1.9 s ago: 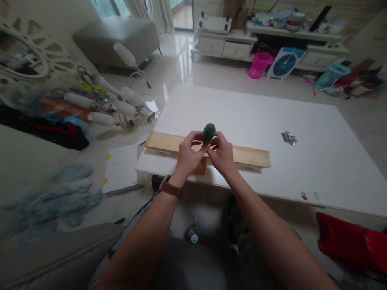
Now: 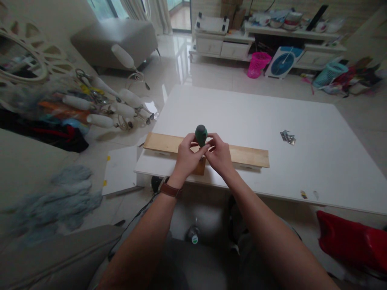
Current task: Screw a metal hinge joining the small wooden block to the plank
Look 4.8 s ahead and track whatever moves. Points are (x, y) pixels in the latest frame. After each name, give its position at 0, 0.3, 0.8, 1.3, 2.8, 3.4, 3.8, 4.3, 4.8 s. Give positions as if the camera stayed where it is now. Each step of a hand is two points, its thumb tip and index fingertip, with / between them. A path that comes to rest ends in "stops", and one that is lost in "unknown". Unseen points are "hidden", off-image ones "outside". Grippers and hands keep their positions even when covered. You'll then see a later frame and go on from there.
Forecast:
green-handled screwdriver: (201, 138) (205, 134) (207, 134) (209, 135) (230, 130) (234, 130) (234, 132) (229, 131) (229, 133)
left hand: (210, 145)/(204, 139) (206, 146)/(206, 138) (207, 146)/(206, 137) (207, 145)/(207, 141) (203, 153)/(203, 155) stops
right hand: (205, 149)/(203, 138) (204, 147)/(204, 138) (206, 148)/(203, 140) (204, 147)/(204, 140) (218, 138)/(220, 132) (222, 139)/(225, 133) (222, 140)/(224, 134) (218, 139)/(220, 133) (218, 141)/(221, 137)

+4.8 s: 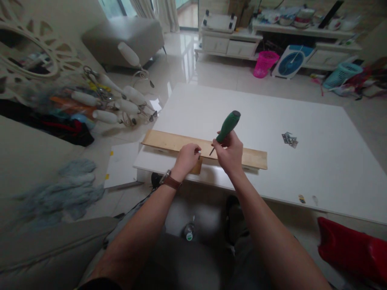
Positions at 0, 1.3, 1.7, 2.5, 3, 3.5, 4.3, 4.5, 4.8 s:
green-handled screwdriver: (225, 132) (223, 132) (226, 131) (233, 130) (236, 129) (231, 130) (210, 133) (207, 135) (203, 136)
small metal screw: (200, 156) (201, 154) (207, 157) hidden hidden (210, 171) stops
left hand: (199, 153)/(201, 152) (201, 152)/(200, 154) (206, 157)/(206, 158) (210, 167)/(210, 169) (209, 169)/(209, 171) (204, 184)/(202, 182) (189, 161)/(186, 165) (190, 161)/(187, 164) (186, 155)/(189, 154)
right hand: (214, 140)/(217, 136) (213, 141)/(215, 137) (215, 140)/(218, 135) (220, 139)/(223, 133) (223, 137)/(226, 131) (219, 138)/(222, 131) (201, 140)/(205, 134) (198, 142)/(201, 134) (195, 144)/(197, 137)

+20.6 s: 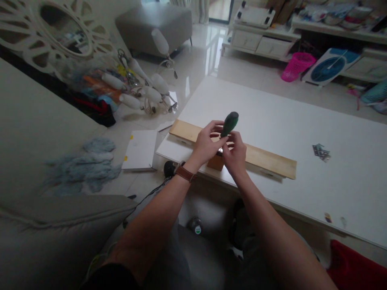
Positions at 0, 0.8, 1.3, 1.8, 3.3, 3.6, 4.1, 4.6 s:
green-handled screwdriver: (228, 127) (229, 128) (227, 128) (228, 129) (272, 138) (281, 138) (278, 136) (274, 137)
left hand: (229, 137)/(227, 126) (228, 136)/(228, 125) (227, 137)/(227, 126) (227, 138)/(227, 127) (216, 148)/(218, 151) stops
right hand: (224, 141)/(224, 135) (222, 141)/(224, 135) (223, 141)/(224, 134) (224, 142)/(224, 135) (255, 140)/(259, 131) (262, 140)/(266, 132) (260, 138)/(264, 131) (256, 139)/(259, 132)

